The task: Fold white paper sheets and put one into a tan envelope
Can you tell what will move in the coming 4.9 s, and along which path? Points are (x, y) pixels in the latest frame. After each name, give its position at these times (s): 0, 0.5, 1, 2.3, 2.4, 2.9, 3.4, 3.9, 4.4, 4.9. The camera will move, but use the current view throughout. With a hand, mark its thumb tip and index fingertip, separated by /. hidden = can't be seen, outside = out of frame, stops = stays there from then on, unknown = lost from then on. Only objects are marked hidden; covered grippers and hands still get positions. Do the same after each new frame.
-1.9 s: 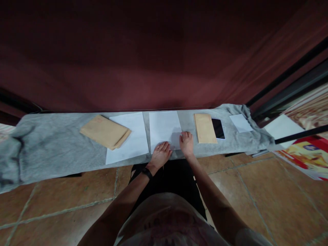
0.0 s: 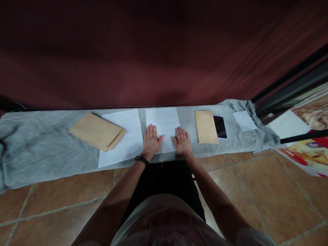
left hand: (163, 136)/(154, 127) (163, 129)/(162, 121) (160, 120)/(160, 114) (152, 116)/(147, 110) (151, 116)/(147, 110) (167, 139)/(164, 129) (167, 150)/(161, 138) (165, 151)/(156, 140) (164, 150)/(157, 139) (168, 140)/(162, 130)
right hand: (173, 138)/(176, 129) (172, 133)/(173, 126) (162, 120)/(162, 115) (175, 116)/(177, 110) (176, 116)/(179, 110) (167, 137)/(166, 129) (168, 146)/(168, 137) (176, 146)/(178, 137) (180, 145)/(183, 136) (168, 140)/(167, 131)

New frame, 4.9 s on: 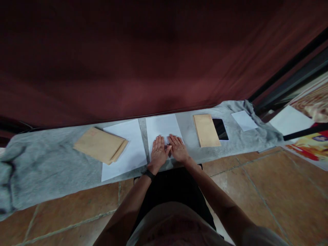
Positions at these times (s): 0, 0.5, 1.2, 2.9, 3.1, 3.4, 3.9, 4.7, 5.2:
white paper sheet: (165, 136) (164, 136) (164, 137) (164, 139) (164, 139) (163, 138) (165, 142) (166, 149) (166, 153)
left hand: (170, 147)/(163, 138) (163, 145)/(153, 138) (169, 136)/(162, 129) (155, 127)/(151, 122) (150, 133)/(148, 127) (150, 134)/(148, 131) (150, 141)/(146, 135) (152, 153)/(152, 148) (148, 174)/(159, 165)
right hand: (170, 146)/(168, 138) (176, 143)/(177, 135) (168, 136)/(166, 129) (167, 124)/(168, 118) (177, 127)/(176, 123) (178, 131)/(177, 129) unknown

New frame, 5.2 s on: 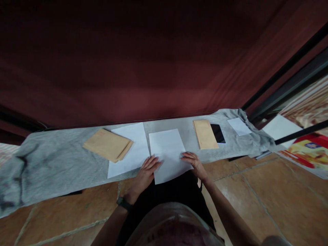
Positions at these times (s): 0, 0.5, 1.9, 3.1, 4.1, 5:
white paper sheet: (169, 154) (167, 144) (171, 138) (168, 145) (168, 141) (167, 139)
left hand: (152, 172)/(161, 164) (155, 153)/(156, 157) (154, 134)/(152, 132) (149, 157)/(153, 151) (156, 149)/(155, 152) (153, 143)/(152, 144)
right hand: (186, 166)/(181, 160) (183, 148)/(184, 152) (185, 134)/(186, 137) (186, 162)/(179, 154) (182, 146)/(183, 149) (180, 139)/(182, 140)

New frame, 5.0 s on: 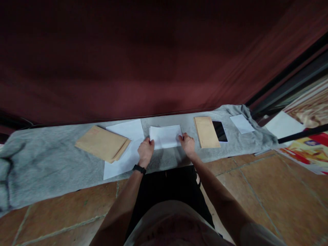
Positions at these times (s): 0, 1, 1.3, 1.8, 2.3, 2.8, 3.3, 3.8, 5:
left hand: (152, 141)/(151, 143) (152, 141)/(149, 141) (167, 141)/(165, 134) (165, 143)/(158, 135) (160, 145)/(153, 138) (167, 138)/(166, 130) (161, 135)/(155, 128) (159, 138)/(152, 131) (171, 154)/(161, 144)
right hand: (180, 137)/(182, 138) (165, 143)/(166, 135) (168, 144)/(167, 135) (170, 142)/(171, 135) (181, 142)/(184, 134) (166, 134)/(165, 130) (170, 133)/(172, 126) (177, 133)/(180, 127) (179, 148)/(182, 139)

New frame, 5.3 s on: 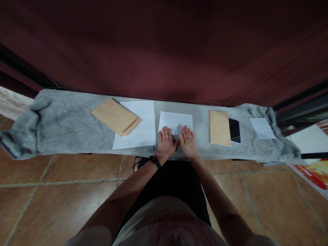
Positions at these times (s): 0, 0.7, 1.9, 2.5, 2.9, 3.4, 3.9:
left hand: (176, 141)/(170, 129) (172, 138)/(167, 128) (171, 122)/(165, 115) (169, 123)/(165, 115) (169, 123)/(165, 115) (171, 124)/(167, 115) (178, 138)/(172, 127)
right hand: (181, 137)/(182, 129) (182, 139)/(185, 130) (183, 132)/(184, 125) (177, 122)/(180, 116) (187, 124)/(192, 118) (179, 138)/(181, 129) (182, 139)/(185, 131)

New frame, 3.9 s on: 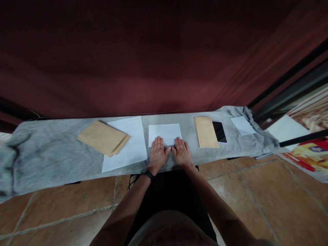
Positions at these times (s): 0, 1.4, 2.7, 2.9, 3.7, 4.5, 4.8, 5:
left hand: (169, 148)/(161, 139) (167, 148)/(162, 140) (160, 134)/(157, 127) (159, 134)/(153, 127) unknown
right hand: (173, 149)/(175, 140) (175, 151)/(177, 142) (168, 132)/(169, 126) (172, 132)/(175, 126) (169, 148)/(171, 137) (181, 136)/(178, 136) (184, 143)/(184, 140) (185, 145)/(186, 138)

